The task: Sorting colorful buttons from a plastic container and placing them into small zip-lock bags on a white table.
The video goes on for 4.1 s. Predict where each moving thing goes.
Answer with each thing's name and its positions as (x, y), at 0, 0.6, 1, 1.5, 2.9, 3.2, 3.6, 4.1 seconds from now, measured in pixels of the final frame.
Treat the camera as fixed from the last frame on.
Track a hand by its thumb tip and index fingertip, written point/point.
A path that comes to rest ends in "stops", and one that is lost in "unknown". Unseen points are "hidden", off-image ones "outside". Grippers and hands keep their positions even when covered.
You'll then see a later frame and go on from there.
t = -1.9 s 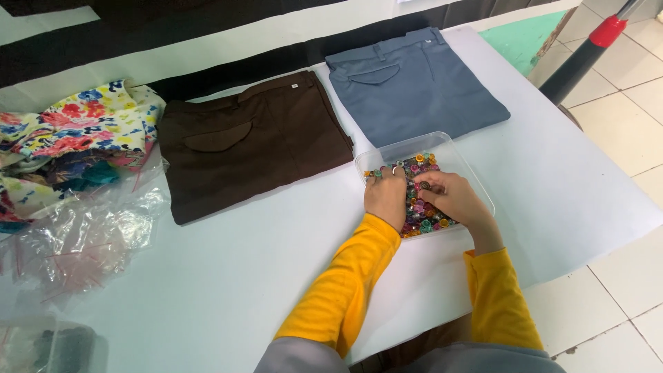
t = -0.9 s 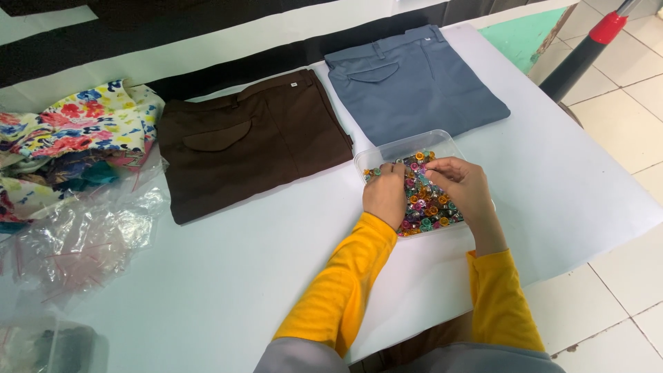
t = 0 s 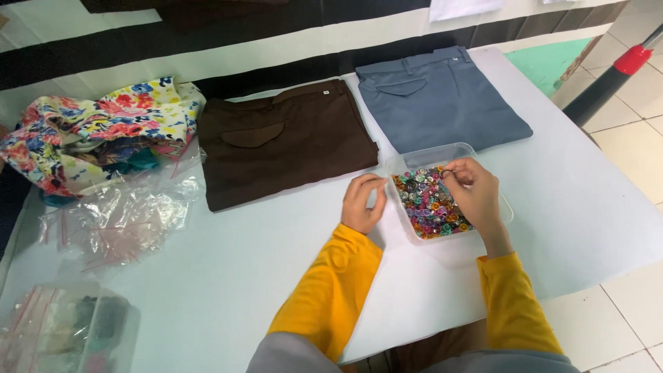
dark round button: (446, 173) (339, 208) (343, 208) (339, 213) stops
left hand: (381, 187)/(385, 180) (324, 217)/(321, 215) (330, 221)/(326, 217) (331, 221)/(328, 217) (327, 222)/(325, 208) stops
right hand: (449, 176)/(447, 170) (338, 210)/(334, 204) (341, 211)/(340, 206) (339, 217)/(340, 213) stops

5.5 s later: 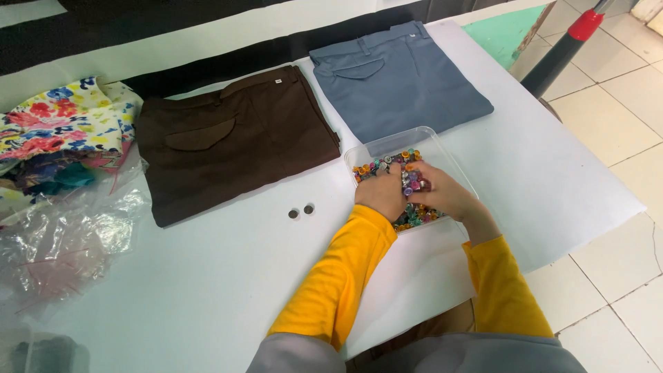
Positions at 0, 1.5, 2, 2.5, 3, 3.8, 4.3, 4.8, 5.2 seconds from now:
dark round button: hidden hidden hidden hidden hidden hidden (245, 203) (261, 209) (259, 210)
dark round button: hidden hidden hidden hidden hidden hidden (293, 190) (275, 210) (276, 207)
left hand: (401, 192)/(393, 177) (410, 172)/(407, 173) (406, 174)/(403, 173) (409, 171)/(407, 170) (402, 179)/(394, 181) (353, 184)/(360, 179) (245, 205)/(241, 198) (259, 213)/(261, 209) (261, 217)/(260, 207)
right hand: (403, 199)/(400, 173) (418, 182)/(412, 168) (425, 175)/(414, 169) (427, 168)/(424, 171) (424, 176)/(417, 164) (406, 162)/(397, 163) (291, 196)/(284, 188) (273, 207)/(269, 209) (271, 205)/(272, 201)

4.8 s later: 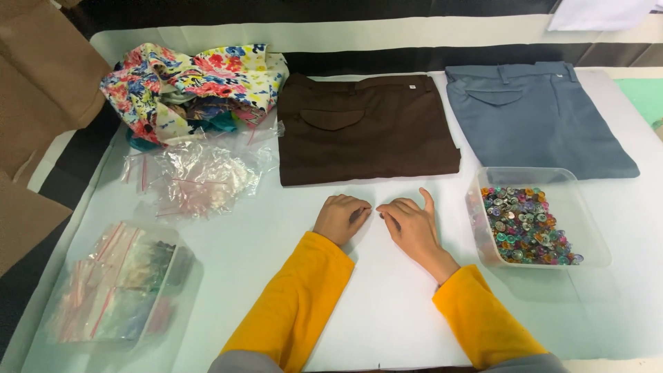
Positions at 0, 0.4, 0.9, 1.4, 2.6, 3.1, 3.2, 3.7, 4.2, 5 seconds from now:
left hand: (368, 212)/(369, 209) (368, 217)/(369, 207) (366, 217)/(366, 208) (364, 220)/(365, 210) (363, 221)/(363, 208) (376, 222)/(378, 214) (376, 222)/(378, 213) (376, 222)/(378, 210) (375, 222)/(378, 210) (506, 243)/(507, 226)
right hand: (386, 212)/(382, 212) (383, 209)/(385, 205) (381, 219)/(384, 212) (380, 217)/(381, 210) (398, 216)/(397, 208) (396, 214)/(396, 215) (396, 215)/(396, 216) (410, 219)/(412, 201) (416, 216)/(418, 204) (502, 246)/(508, 218)

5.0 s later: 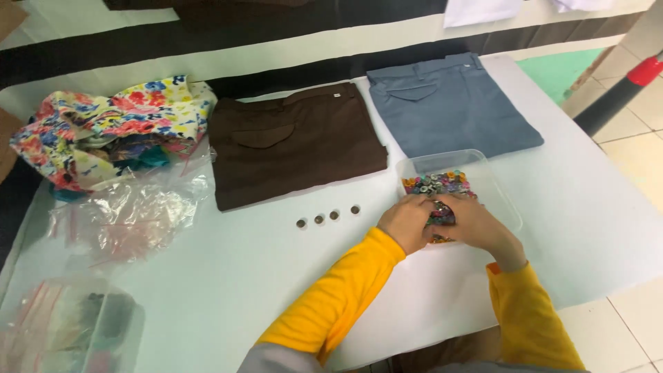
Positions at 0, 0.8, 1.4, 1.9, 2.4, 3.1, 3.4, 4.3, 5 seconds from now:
left hand: (432, 225)/(432, 208) (434, 216)/(432, 201) (440, 199)/(438, 186) (448, 196)/(449, 183) (447, 193)/(446, 183) (446, 188)/(449, 173) (449, 183)/(446, 177) (460, 199)/(465, 191) (457, 201)/(460, 194)
right hand: (427, 228)/(431, 201) (449, 213)/(442, 187) (465, 201)/(456, 181) (477, 201)/(458, 180) (475, 195)/(457, 177) (490, 185)/(462, 169) (490, 189)/(478, 182) (482, 191)/(474, 183) (469, 180)/(464, 189)

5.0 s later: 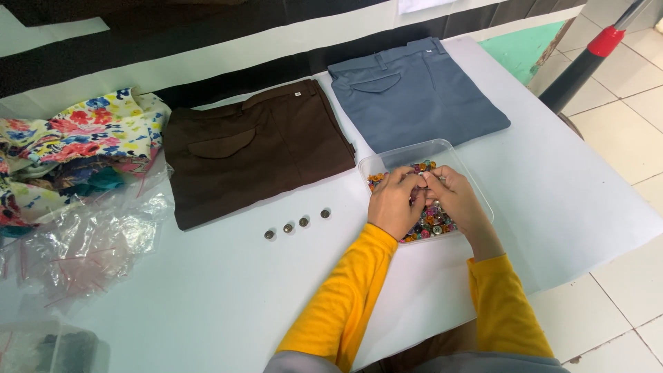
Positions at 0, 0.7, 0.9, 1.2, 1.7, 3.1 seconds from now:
dark round button: hidden hidden hidden (389, 198) (298, 254) (295, 241)
dark round button: hidden hidden hidden (416, 182) (321, 240) (310, 238)
left hand: (418, 195)/(421, 187) (418, 199)/(414, 191) (417, 197)/(414, 191) (401, 188)/(403, 183) (300, 262)/(298, 247) (310, 260)/(311, 252)
right hand: (427, 172)/(423, 182) (422, 171)/(418, 182) (423, 172)/(420, 176) (418, 170)/(413, 173) (323, 241)/(321, 226) (324, 256)/(315, 251)

